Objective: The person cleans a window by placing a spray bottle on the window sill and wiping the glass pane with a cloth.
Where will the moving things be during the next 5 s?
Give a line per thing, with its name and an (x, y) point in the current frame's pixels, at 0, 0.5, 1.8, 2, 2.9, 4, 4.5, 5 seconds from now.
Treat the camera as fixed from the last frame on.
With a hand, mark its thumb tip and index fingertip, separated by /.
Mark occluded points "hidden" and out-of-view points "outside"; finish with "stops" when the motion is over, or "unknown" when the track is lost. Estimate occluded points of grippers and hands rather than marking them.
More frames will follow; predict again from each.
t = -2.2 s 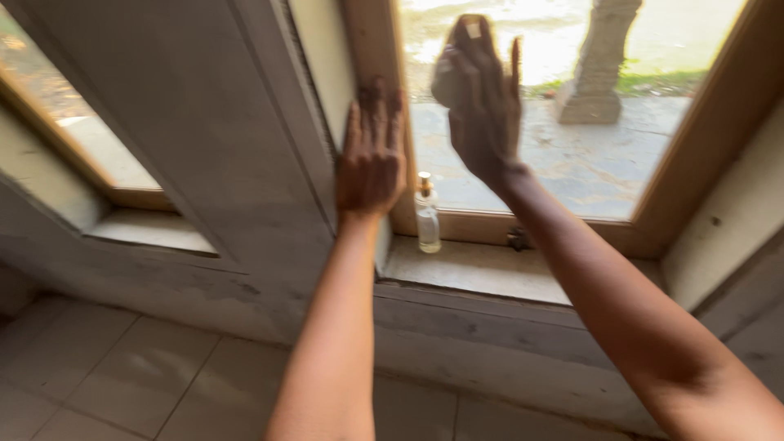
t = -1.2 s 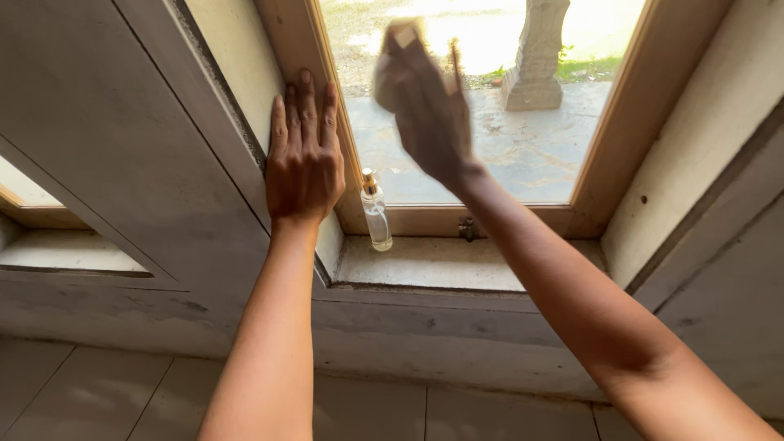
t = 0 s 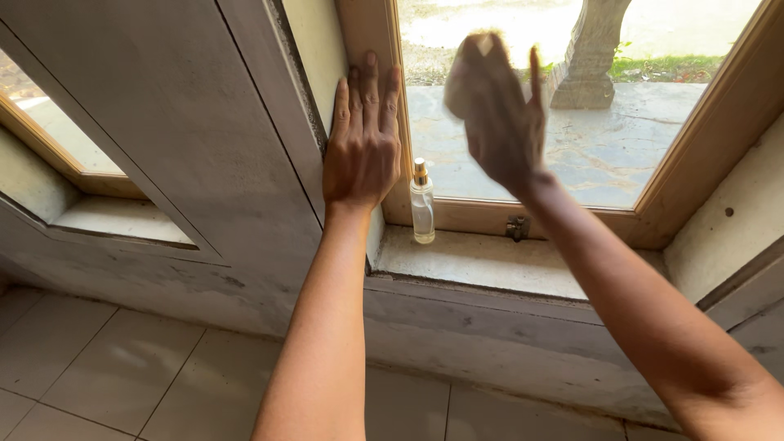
small clear spray bottle with gold top: (421, 205) (421, 205) (401, 211) stops
pale wadded cleaning cloth: (466, 81) (460, 116) (466, 116) (473, 103) (427, 187) (433, 171) (464, 138) (491, 86)
left hand: (389, 116)/(388, 67) (414, 138)/(389, 120) (385, 168)/(389, 174) (377, 147)/(382, 152) (379, 112)/(365, 58) (394, 126)/(394, 77) (400, 136)/(399, 86) (416, 140)/(398, 85)
right hand: (470, 87)/(451, 72) (457, 126)/(447, 113) (463, 127)/(456, 109) (474, 112)/(466, 90) (435, 182)/(418, 165) (443, 179)/(422, 159) (463, 155)/(454, 133) (489, 100)/(487, 78)

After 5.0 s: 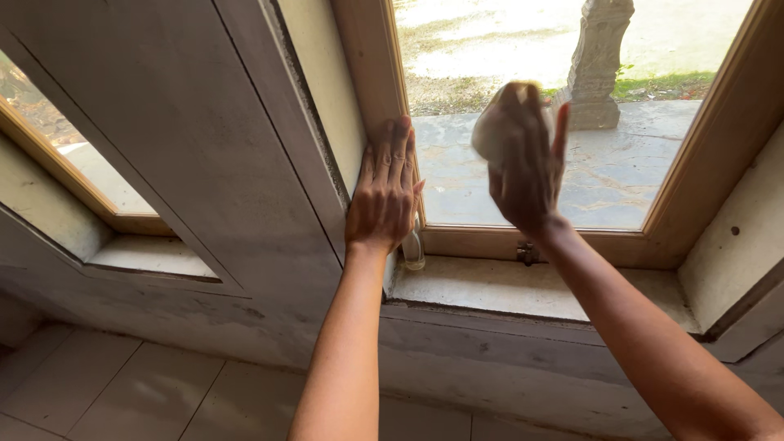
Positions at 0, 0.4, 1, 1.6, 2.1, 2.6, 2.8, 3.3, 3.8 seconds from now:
pale wadded cleaning cloth: (494, 126) (436, 213) (440, 219) (438, 208) (460, 146) (481, 102) (462, 139) (492, 103) (463, 156)
right hand: (493, 138)/(490, 119) (452, 217)/(425, 201) (454, 214)/(427, 202) (453, 203)/(424, 196) (478, 156)/(458, 139) (481, 107)/(476, 88) (470, 150)/(452, 132) (487, 124)/(480, 101) (481, 159)/(460, 140)

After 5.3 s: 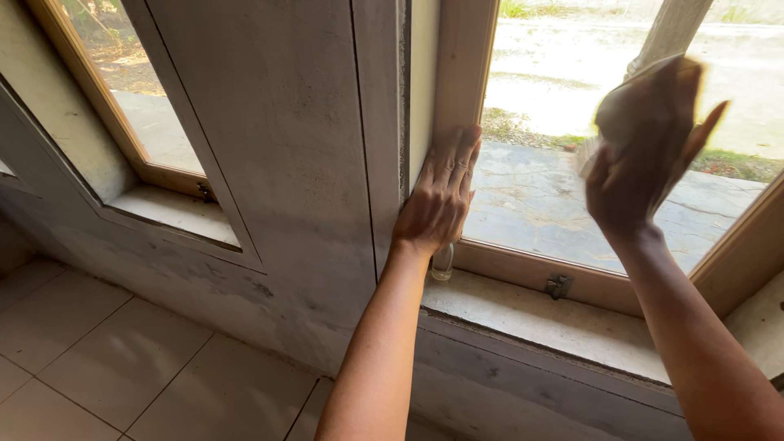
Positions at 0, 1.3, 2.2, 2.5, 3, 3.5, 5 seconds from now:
pale wadded cleaning cloth: (627, 108) (647, 162) (559, 190) (581, 186) (516, 208) (599, 142) (584, 121)
left hand: (471, 187)/(474, 139) (471, 190)/(472, 146) (472, 192)/(477, 145) (474, 194)/(481, 144) (477, 195)/(481, 147) (480, 195)/(483, 147) (482, 200)/(487, 148)
right hand: (609, 139)/(631, 94) (628, 189)/(650, 155) (570, 192)/(561, 169) (591, 192)/(585, 169) (522, 203)/(515, 188) (589, 156)/(589, 133) (572, 120)/(582, 94)

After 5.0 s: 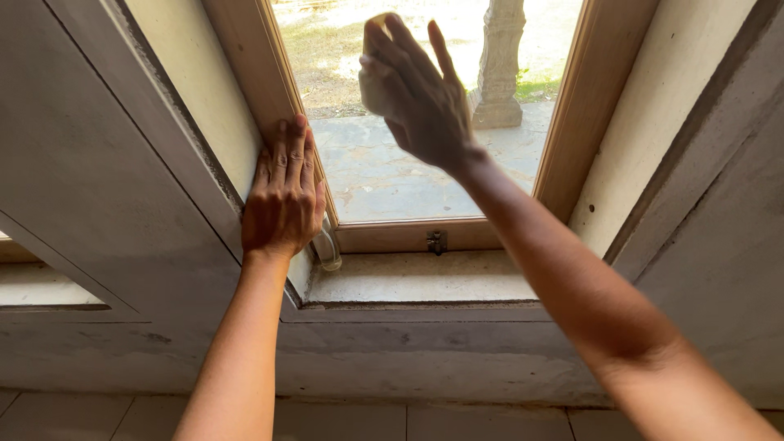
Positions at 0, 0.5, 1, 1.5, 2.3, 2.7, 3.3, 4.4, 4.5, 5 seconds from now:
pale wadded cleaning cloth: (381, 81) (383, 86) (417, 86) (376, 177) (426, 66) (363, 184) (355, 168) (395, 84) (355, 144) (431, 79)
right hand: (374, 82)/(364, 55) (378, 103)/(369, 78) (412, 106)/(407, 75) (388, 185)/(368, 169) (429, 78)/(431, 46) (373, 184)/(353, 171) (365, 169)/(345, 154) (392, 87)/(385, 62) (354, 140)/(347, 121) (427, 99)/(418, 68)

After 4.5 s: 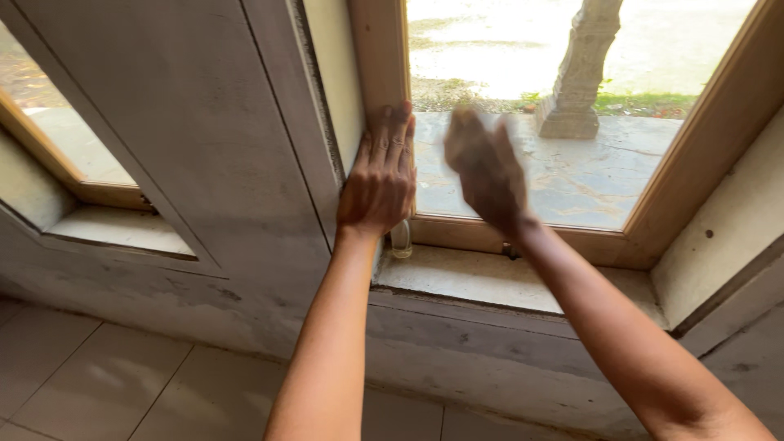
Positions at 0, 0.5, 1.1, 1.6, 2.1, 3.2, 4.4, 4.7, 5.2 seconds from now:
pale wadded cleaning cloth: (463, 141) (556, 83) (593, 92) (455, 175) (430, 172) (437, 201) (446, 187) (448, 187) (453, 182)
right hand: (462, 136)/(460, 117) (546, 103)/(547, 69) (582, 108)/(588, 75) (465, 175)/(442, 166) (446, 174)/(419, 156) (440, 217)/(424, 193) (459, 181)/(436, 173) (466, 178)/(451, 167) (453, 193)/(432, 187)

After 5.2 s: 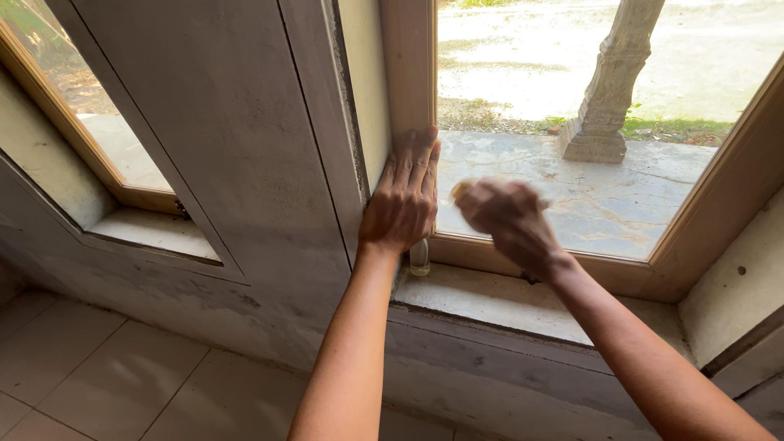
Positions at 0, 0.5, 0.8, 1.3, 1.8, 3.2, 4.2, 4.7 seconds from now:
pale wadded cleaning cloth: (474, 206) (491, 188) (516, 159) (534, 128) (486, 167) (481, 167) (592, 165) (559, 201)
left hand: (426, 184)/(430, 142) (425, 189)/(428, 145) (425, 185)/(429, 143) (426, 187)/(428, 145) (426, 188)/(429, 146) (429, 189)/(430, 147) (427, 190)/(430, 146) (497, 206)/(521, 155)
right hand: (473, 217)/(453, 210) (486, 194)/(475, 180) (497, 181)/(488, 177) (524, 148)/(528, 128) (486, 169)/(476, 151) (473, 156)/(470, 160) (580, 174)/(585, 155) (591, 194)/(581, 188)

